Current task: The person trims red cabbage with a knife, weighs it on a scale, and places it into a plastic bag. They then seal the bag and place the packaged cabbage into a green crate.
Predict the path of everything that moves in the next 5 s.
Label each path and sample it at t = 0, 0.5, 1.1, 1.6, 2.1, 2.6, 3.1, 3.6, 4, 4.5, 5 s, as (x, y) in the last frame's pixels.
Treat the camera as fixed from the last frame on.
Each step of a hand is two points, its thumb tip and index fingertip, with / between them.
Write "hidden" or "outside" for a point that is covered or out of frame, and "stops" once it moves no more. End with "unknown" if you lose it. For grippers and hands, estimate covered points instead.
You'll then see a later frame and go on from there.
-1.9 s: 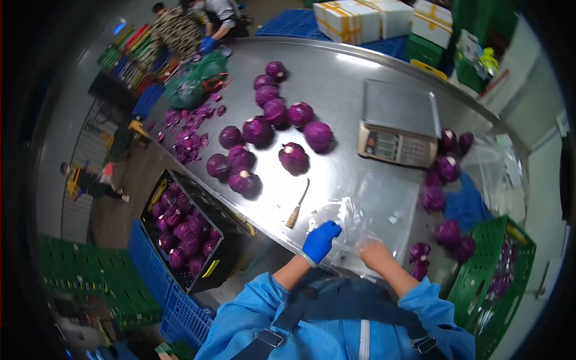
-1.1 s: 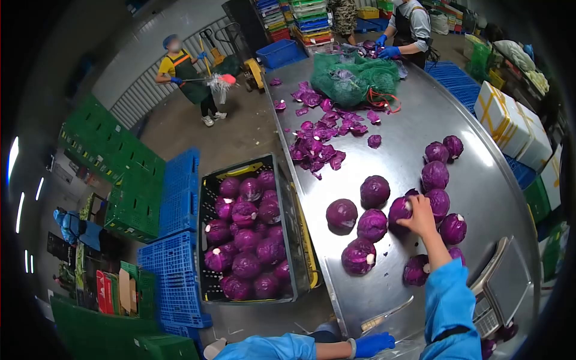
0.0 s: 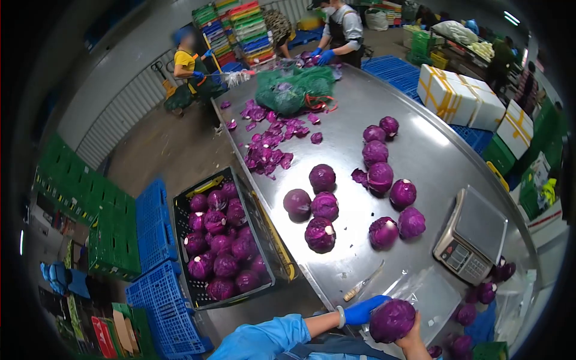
red cabbage: (392, 320) (386, 321) (367, 324) (367, 324) (367, 324) (367, 324) (367, 324) (367, 324) (370, 328) (369, 327) (427, 359)
clear plastic bag: (400, 290) (395, 315) (375, 359) outside (361, 356) outside (358, 357) (362, 352) (372, 333) (369, 327) outside
left hand: (377, 315)/(392, 301) (375, 338)/(398, 327) (346, 347)/(354, 337) (326, 359)/(328, 342) (323, 357)/(323, 339) outside/(329, 347) outside/(317, 344) (329, 355)/(340, 349) (340, 318)/(350, 325) (347, 321)/(362, 307) (407, 344)/(409, 336)
right hand: (417, 310)/(397, 303) (394, 340)/(413, 328) outside unknown

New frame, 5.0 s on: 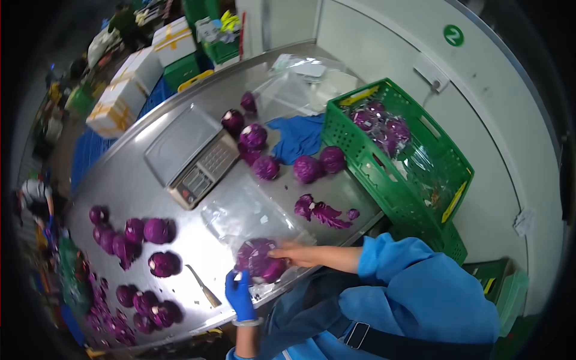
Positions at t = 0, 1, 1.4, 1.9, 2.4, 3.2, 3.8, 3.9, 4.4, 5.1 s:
red cabbage: (261, 259) (415, 154) stops
red cabbage: (126, 246) (126, 246) (126, 246) (126, 246) (126, 246) (140, 265) (203, 269) (240, 259) (300, 238) (270, 273)
clear plastic bag: (263, 258) (414, 156) stops
clear plastic bag: hidden (263, 224) (255, 228) (228, 260) (214, 260) (240, 271) (258, 267) (272, 274) (256, 246) (260, 262)
left hand: (245, 274)/(240, 268) (264, 253)/(261, 251) (254, 248)/(253, 245) (232, 270)/(224, 267) (213, 278)/(212, 282) (225, 279)/(226, 271) (239, 265)/(235, 255) (250, 260)/(246, 250) (260, 269)/(262, 261) (261, 294)/(257, 265)
right hand: (269, 250)/(262, 252) (424, 143)/(423, 150) (333, 203)/(327, 193) (239, 261)/(243, 261) (197, 241)/(190, 224) (132, 278)/(122, 260) (177, 246)/(179, 262) (222, 236)/(217, 251) (305, 217)/(286, 223) (275, 272)/(273, 258)

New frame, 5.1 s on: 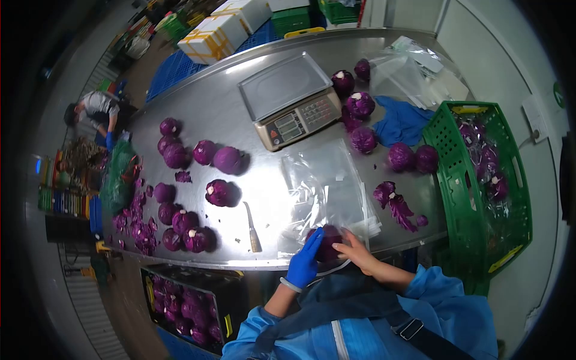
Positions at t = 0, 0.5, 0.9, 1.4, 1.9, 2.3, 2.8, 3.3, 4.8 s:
red cabbage: (325, 244) (284, 235) (294, 251) (294, 251) (294, 251) (298, 249) (288, 252) (301, 226) hidden
clear plastic bag: (324, 229) (293, 245) (305, 267) (302, 268) (306, 272) (298, 251) (281, 257) (298, 229) hidden
left hand: (309, 260)/(320, 232) (263, 271)/(258, 258) (296, 300)/(275, 287) (299, 306)/(281, 292) (289, 304)/(292, 290) (266, 265)/(280, 266) (266, 270)/(261, 259) (280, 235)/(281, 230) (305, 241)/(303, 233)
right hand: (333, 246)/(336, 230) (328, 257)/(337, 256) (346, 275)/(351, 273) (334, 320)/(333, 313) (353, 271)/(336, 267) (318, 227)/(320, 239) (301, 267)/(278, 244) (319, 209)/(310, 216) (335, 220)/(338, 224)

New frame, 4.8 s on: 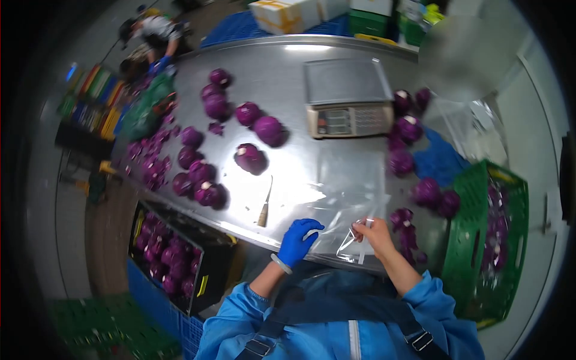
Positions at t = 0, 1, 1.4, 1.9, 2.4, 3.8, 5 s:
red cabbage: (248, 113) (244, 113) (241, 132) (322, 232) (302, 218) (282, 238) (282, 238)
clear plastic bag: (340, 220) (253, 201) (252, 193) (300, 205) (304, 222) (280, 265) (280, 243)
left hand: (319, 234)/(320, 225) (253, 230)/(254, 217) (255, 207)/(256, 198) (299, 236)/(307, 209) (284, 239)/(301, 220) (266, 291)/(256, 272) (259, 270)/(265, 262)
right hand: (354, 225)/(354, 229) (234, 116)/(246, 101) (246, 114)/(244, 122) (319, 228)/(332, 218) (323, 225)/(329, 221) (279, 315)/(282, 307) (313, 246)/(317, 244)

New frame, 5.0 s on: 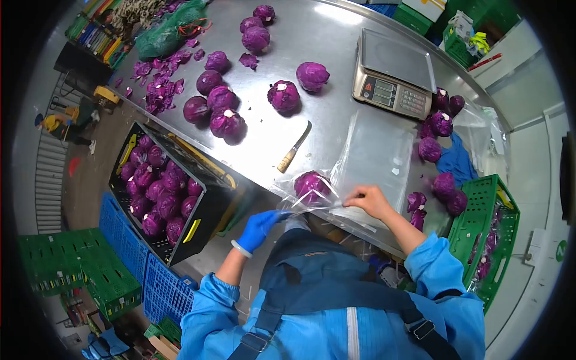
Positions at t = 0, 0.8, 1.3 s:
red cabbage: (312, 188) (309, 185) (364, 88)
clear plastic bag: (311, 193) (309, 188) (362, 89)
left hand: (281, 220)/(287, 212) (294, 187)/(297, 173) (350, 85)/(346, 86)
right hand: (346, 203)/(349, 203) (319, 202)/(304, 172) (394, 86)/(378, 91)

